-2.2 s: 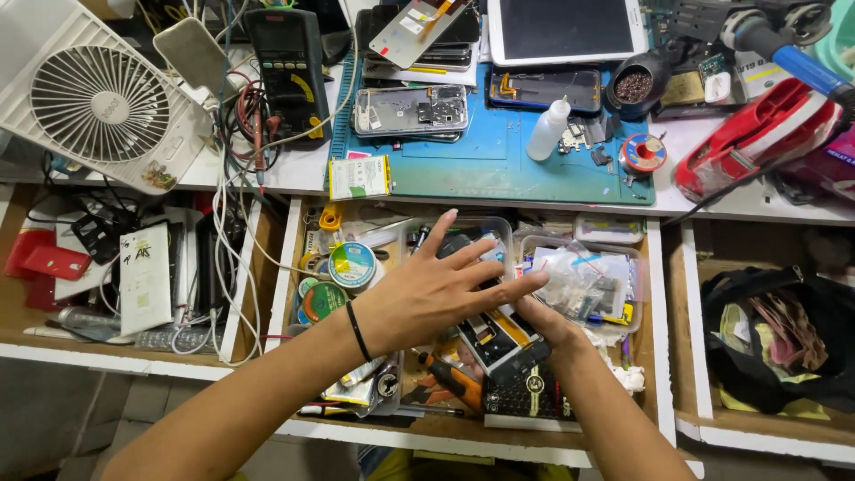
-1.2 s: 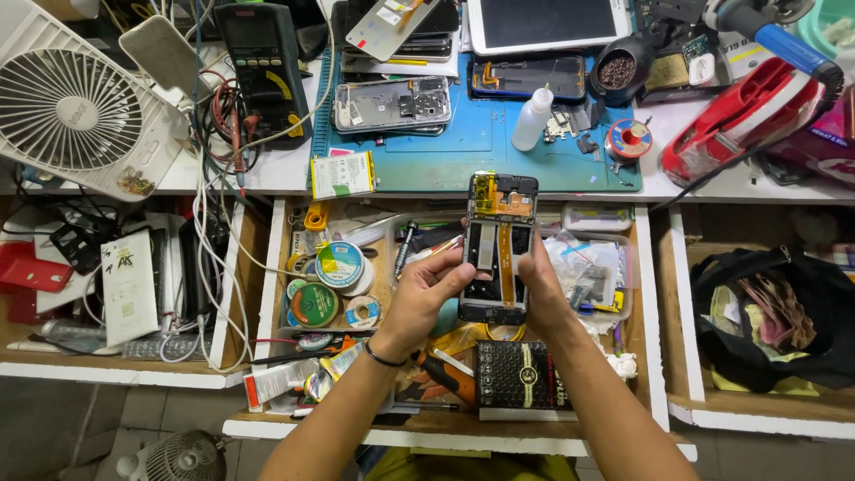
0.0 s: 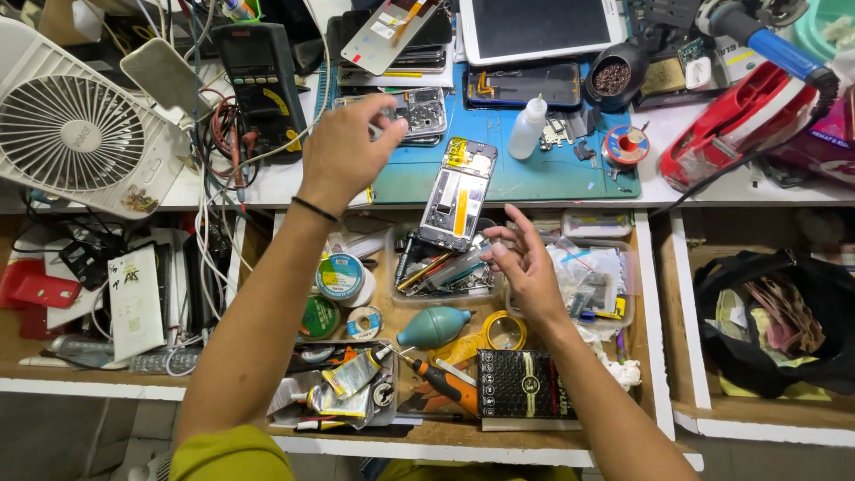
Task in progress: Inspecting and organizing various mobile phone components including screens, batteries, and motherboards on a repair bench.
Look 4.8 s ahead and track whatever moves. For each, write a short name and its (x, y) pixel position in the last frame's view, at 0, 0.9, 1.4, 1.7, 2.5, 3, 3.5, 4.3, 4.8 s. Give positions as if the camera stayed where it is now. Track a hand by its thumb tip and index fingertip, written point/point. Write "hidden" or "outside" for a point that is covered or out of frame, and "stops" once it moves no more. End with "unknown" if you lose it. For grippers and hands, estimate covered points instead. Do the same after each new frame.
replacement screen with orange flex cable: (389, 32) (389, 32) (400, 25) (403, 25) (434, 156) (474, 338) (498, 260) (499, 249) (541, 267)
left hand: (408, 123)/(396, 105) (393, 74)/(365, 13) (384, 76)/(364, 25) (396, 72)/(370, 14) (383, 209)/(398, 140) (414, 309)/(494, 286) (460, 275)/(461, 244) (502, 317)/(457, 233) (476, 293)/(466, 247)
right hand: (497, 248)/(511, 206) (508, 249)/(519, 209) (510, 247)/(521, 209) (507, 249)/(518, 211) (528, 234)/(523, 208) (504, 293)/(448, 300) (524, 256)/(469, 252) (527, 284)/(467, 241) (566, 328)/(516, 242)

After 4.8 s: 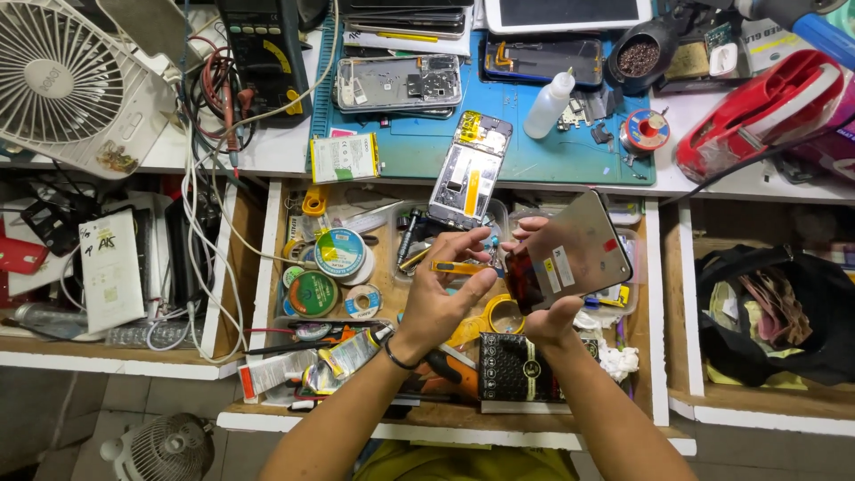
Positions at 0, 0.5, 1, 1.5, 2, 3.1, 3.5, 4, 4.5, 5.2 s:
phone chassis with yellow tape: (470, 168) (470, 168) (470, 168) (470, 168) (470, 168) (470, 168) (470, 168) (470, 168) (470, 168) (465, 152)
replacement screen with orange flex cable: (568, 253) (547, 244) (538, 240) (527, 250) (507, 273) (344, 189) (354, 204) (384, 215) (352, 203) (345, 199)
left hand: (494, 276)/(484, 227) (519, 320)/(478, 219) (508, 303)/(481, 222) (459, 291)/(467, 211) (446, 285)/(481, 240) (289, 190)/(342, 147) (302, 199)/(364, 164) (339, 212)/(412, 182) (302, 198)/(347, 157) (315, 209)/(341, 160)
right hand: (591, 317)/(538, 225) (578, 293)/(502, 221) (582, 287)/(490, 226) (593, 244)/(483, 238) (571, 255)/(490, 236) (505, 249)/(516, 258) (548, 219)/(546, 221) (516, 227)/(515, 221) (459, 198)/(513, 172) (439, 192)/(472, 157)

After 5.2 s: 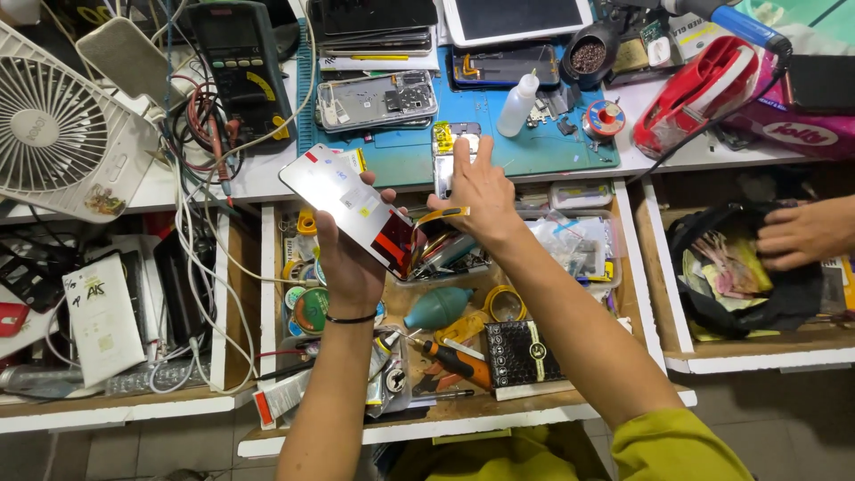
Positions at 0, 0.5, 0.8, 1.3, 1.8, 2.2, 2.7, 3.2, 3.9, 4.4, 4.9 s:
phone chassis with yellow tape: (453, 155) (478, 174) (508, 179) (536, 192) (546, 190) (545, 191) (551, 187) (545, 191) (517, 204) (510, 208) (496, 215)
replacement screen with orange flex cable: (350, 210) (368, 212) (380, 215) (428, 220) (453, 224) (444, 226) (426, 224) (425, 223) (422, 227) (430, 229) (435, 221)
left hand: (325, 222)/(339, 175) (340, 217)/(343, 171) (365, 227)/(349, 181) (458, 249)/(401, 195) (486, 257)/(425, 195) (480, 258)/(416, 194) (460, 253)/(393, 196) (457, 253)/(390, 196) (455, 252)/(381, 200) (465, 252)/(388, 200) (471, 248)/(399, 195)
right hand: (433, 196)/(460, 160) (466, 215)/(501, 178) (513, 210)/(528, 183) (557, 240)/(534, 173) (561, 242)/(547, 174) (558, 243)/(548, 176) (560, 236)/(555, 170) (553, 243)/(550, 178) (521, 264)/(534, 180) (518, 270)/(529, 189) (507, 278)/(520, 199)

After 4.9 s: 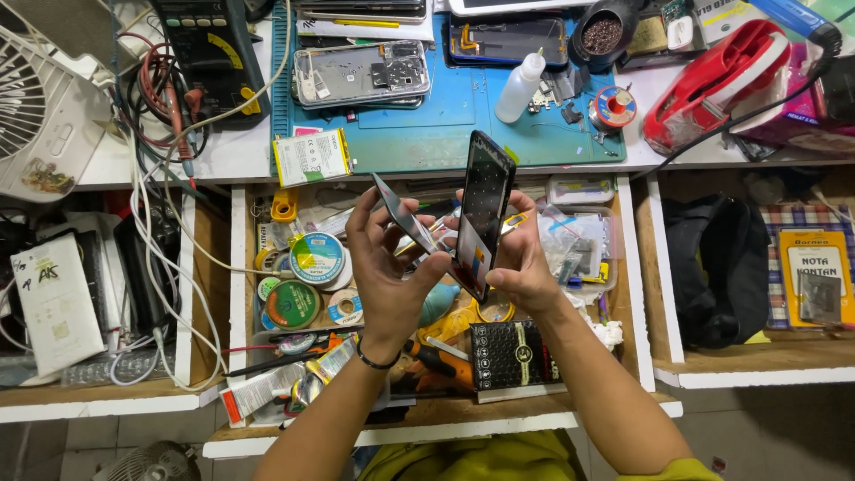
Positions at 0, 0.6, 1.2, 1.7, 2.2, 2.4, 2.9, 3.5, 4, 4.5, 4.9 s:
phone chassis with yellow tape: (482, 215) (455, 228) (444, 226) (445, 231) (447, 235) (447, 235) (457, 231) stops
replacement screen with orange flex cable: (412, 224) (424, 220) (433, 222) (440, 229) (441, 234) (440, 230) (447, 226) (448, 225) (440, 223) (433, 218) (446, 224)
left hand: (450, 257)/(374, 191) (462, 260)/(397, 192) (472, 268)/(420, 199) (474, 271)/(431, 203) (464, 268)/(431, 207) (458, 261)/(424, 200) (473, 269)/(434, 190) (469, 268)/(425, 190) (470, 270)/(420, 186) (468, 266)/(411, 181) (477, 275)/(422, 185)
right hand: (489, 288)/(509, 199) (464, 294)/(488, 211) (458, 302)/(459, 218) (461, 302)/(453, 232) (448, 305)/(442, 233) (449, 301)/(444, 227) (463, 283)/(457, 212) (465, 280)/(459, 206) (467, 279)/(463, 208) (468, 280)/(467, 210) (466, 287)/(461, 214)

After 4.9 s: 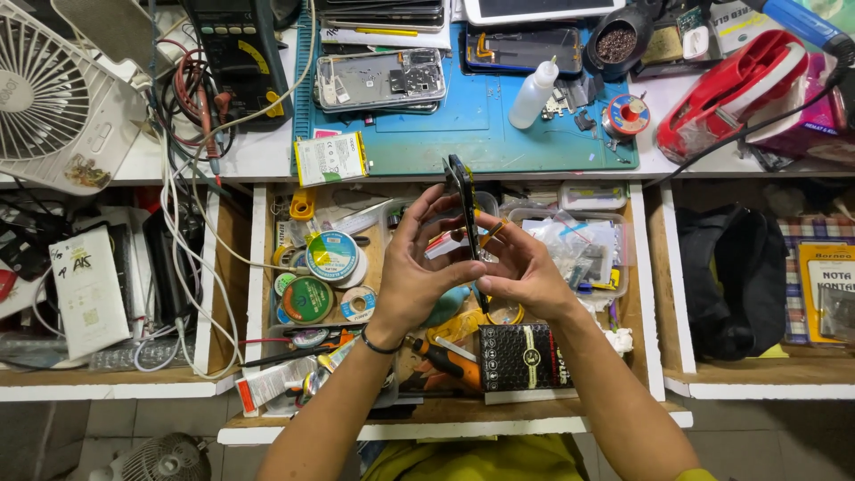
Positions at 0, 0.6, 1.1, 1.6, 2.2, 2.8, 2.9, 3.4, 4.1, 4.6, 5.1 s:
phone chassis with yellow tape: (470, 230) (475, 233) (478, 233) (485, 228) (514, 202) (496, 220) (495, 219) (474, 230) (470, 232) (458, 246) (457, 247)
replacement screen with orange flex cable: (460, 223) (467, 227) (468, 228) (476, 224) (506, 199) (490, 217) (489, 216) (469, 228) (464, 230) (452, 243) (449, 243)
left hand: (489, 272)/(438, 184) (493, 282)/(452, 193) (498, 277)/(457, 202) (464, 257)/(461, 204) (490, 278)/(498, 219) (473, 264)/(483, 216) (480, 264)/(485, 210) (481, 276)/(448, 190) (480, 280)/(437, 184) (471, 282)/(426, 181) (471, 282)/(430, 191)
right hand: (478, 285)/(475, 214) (477, 296)/(471, 226) (475, 290)/(464, 223) (477, 272)/(476, 211) (503, 249)/(506, 199) (472, 280)/(491, 204) (473, 284)/(486, 208) (472, 290)/(476, 217) (476, 289)/(474, 219) (471, 303)/(462, 228) (467, 304)/(458, 229)

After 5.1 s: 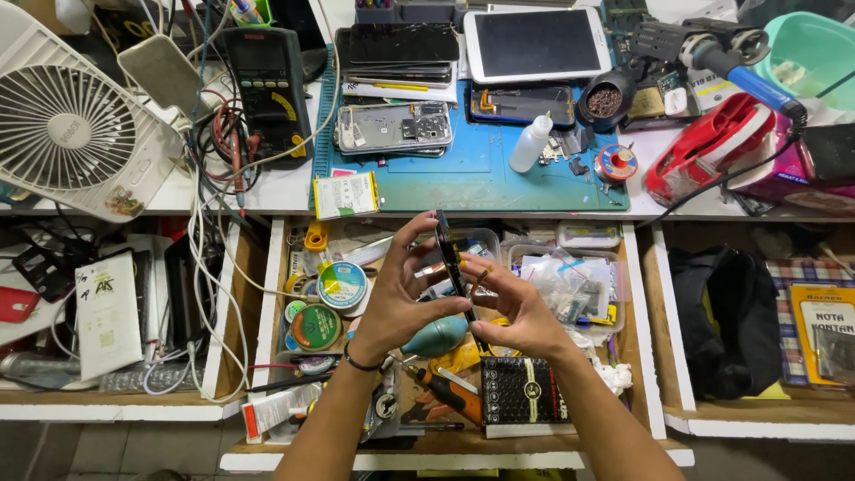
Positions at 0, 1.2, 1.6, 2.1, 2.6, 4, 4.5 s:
phone chassis with yellow tape: (460, 277) (462, 280) (466, 273) (481, 265) (493, 264) (562, 243) (547, 250)
replacement screen with orange flex cable: (453, 273) (455, 278) (460, 270) (476, 264) (486, 260) (559, 239) (543, 247)
left hand: (473, 310)/(436, 224) (475, 313)/(438, 228) (478, 316)/(433, 213) (493, 325)/(456, 220) (499, 318)/(480, 241) (518, 323)/(527, 282) (502, 342)/(522, 285)
right hand: (469, 332)/(461, 260) (470, 340)/(463, 266) (473, 330)/(478, 259) (479, 329)/(494, 260) (475, 327)/(497, 256) (548, 280)/(559, 236) (513, 312)/(560, 236)

